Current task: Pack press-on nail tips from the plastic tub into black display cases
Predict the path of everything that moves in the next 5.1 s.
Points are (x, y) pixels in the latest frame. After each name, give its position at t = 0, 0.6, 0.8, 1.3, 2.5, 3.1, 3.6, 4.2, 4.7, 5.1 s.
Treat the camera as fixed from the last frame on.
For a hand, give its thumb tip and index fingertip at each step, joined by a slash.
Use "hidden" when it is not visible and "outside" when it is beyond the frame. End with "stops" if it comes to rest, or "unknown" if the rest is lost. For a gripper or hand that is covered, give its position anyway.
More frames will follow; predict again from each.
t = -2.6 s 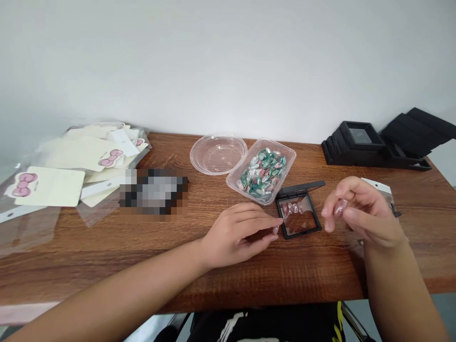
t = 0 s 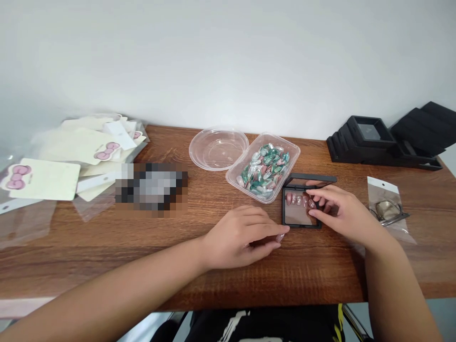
pink glitter nail tip: (280, 238) (280, 239) (280, 239) (280, 240) (280, 241) (280, 242) (280, 235) (282, 228) (283, 223) (283, 222)
left hand: (280, 241)/(292, 231) (280, 244)/(293, 234) (280, 244)/(293, 233) (280, 244)/(293, 234) (280, 245)/(293, 235) (280, 245)/(295, 235) (284, 247)/(288, 227) (285, 237)/(282, 226) (280, 230)/(280, 231) (279, 230)/(280, 230)
right hand: (312, 209)/(303, 195) (310, 207)/(306, 202) (311, 207)/(307, 202) (311, 208)/(306, 202) (314, 207)/(311, 199) (312, 203)/(310, 196) (298, 223)/(294, 218) (279, 236)/(266, 231) (286, 228)/(275, 213) (288, 223)/(280, 220)

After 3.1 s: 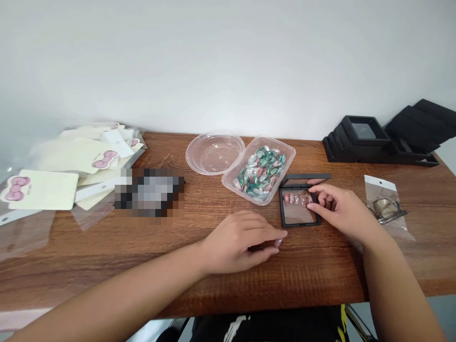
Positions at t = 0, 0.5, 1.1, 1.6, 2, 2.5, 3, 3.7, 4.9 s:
pink glitter nail tip: (278, 243) (277, 236) (279, 230) (280, 224) (279, 224) (274, 231) (281, 225) (292, 214) (292, 210)
left hand: (278, 247)/(292, 236) (281, 249)/(285, 229) (283, 239)/(280, 228) (277, 232)/(278, 233) (276, 232)/(277, 231) (275, 229)/(276, 228) (278, 235)/(289, 222) (277, 242)/(288, 225) (278, 249)/(290, 225)
right hand: (309, 204)/(308, 197) (295, 224)/(291, 219) (276, 238)/(263, 233) (283, 230)/(271, 215) (284, 224)/(277, 222) (274, 239)/(273, 243) (281, 231)/(283, 242) (293, 212)/(293, 222) (296, 214)/(293, 209)

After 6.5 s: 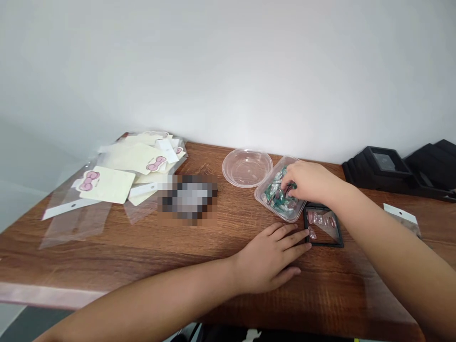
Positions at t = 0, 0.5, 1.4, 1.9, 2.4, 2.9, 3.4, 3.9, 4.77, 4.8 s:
pink glossy nail tip: hidden (287, 185) (344, 240) (323, 230) (323, 231) (323, 232) (322, 234) (319, 233) stops
right hand: (291, 189)/(283, 189) (293, 186)/(286, 188) (344, 241)/(341, 234) (324, 234)/(317, 229) (325, 234)/(320, 230) (325, 238)/(320, 232) (323, 240)/(324, 241) (319, 237)/(323, 243) (332, 233)/(328, 237) (334, 233)/(330, 237)

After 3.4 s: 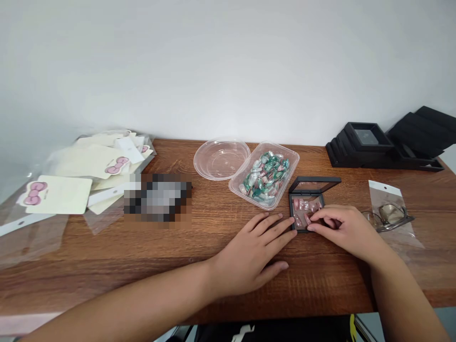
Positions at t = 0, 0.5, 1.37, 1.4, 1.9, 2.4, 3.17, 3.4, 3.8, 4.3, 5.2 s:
small pink nail tip: hidden hidden hidden hidden hidden (263, 173) (267, 167) (292, 188) (325, 189) (329, 199) (311, 217)
right hand: (309, 225)/(310, 226) (304, 223)/(309, 228) (315, 217)/(312, 221) (316, 217)/(313, 221) (275, 172)/(272, 173) (267, 173)/(262, 173) (269, 166)/(269, 170) (290, 188)/(292, 187) (330, 189)/(327, 188) (327, 202)/(328, 205) (315, 221)/(316, 230)

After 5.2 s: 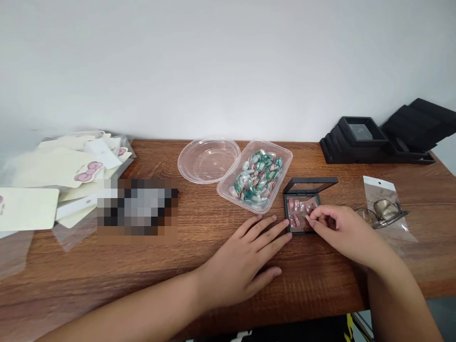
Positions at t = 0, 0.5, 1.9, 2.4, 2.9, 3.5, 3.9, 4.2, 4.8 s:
small pink nail tip: (307, 218) (307, 219) (306, 216) (304, 218) (310, 217) (295, 264) (289, 270) (285, 269) (278, 268)
right hand: (311, 221)/(312, 231) (310, 223)/(314, 231) (308, 217)/(307, 225) (308, 221)/(308, 225) (314, 218)/(314, 225) (296, 264)/(302, 271) (290, 271)/(292, 278) (285, 268)/(288, 274) (277, 271)/(282, 272)

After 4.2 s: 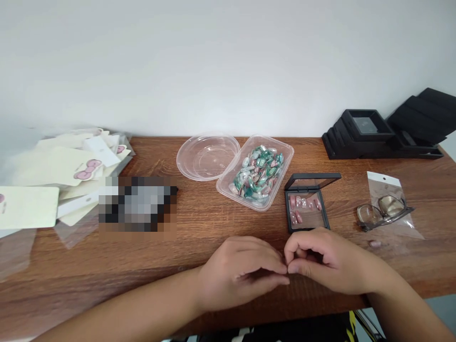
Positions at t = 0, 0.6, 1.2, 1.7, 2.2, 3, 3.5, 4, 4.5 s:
small pink nail tip: (287, 267) (280, 266) (277, 247) (277, 250) (276, 257) (307, 214) (304, 215) (304, 219) (310, 220)
left hand: (290, 283)/(291, 276) (286, 281)/(274, 254) (279, 249)/(273, 246) (271, 259)/(280, 257) (276, 260)/(283, 259) (286, 266)/(291, 245) (284, 262)/(292, 253) (285, 261)/(292, 252) (285, 266)/(294, 229)
right hand: (287, 266)/(289, 272) (278, 268)/(283, 270) (274, 252)/(283, 249) (271, 258)/(280, 266) (273, 260)/(280, 271) (310, 213)/(320, 228) (307, 216)/(315, 228) (307, 218)/(318, 232) (318, 221)/(325, 230)

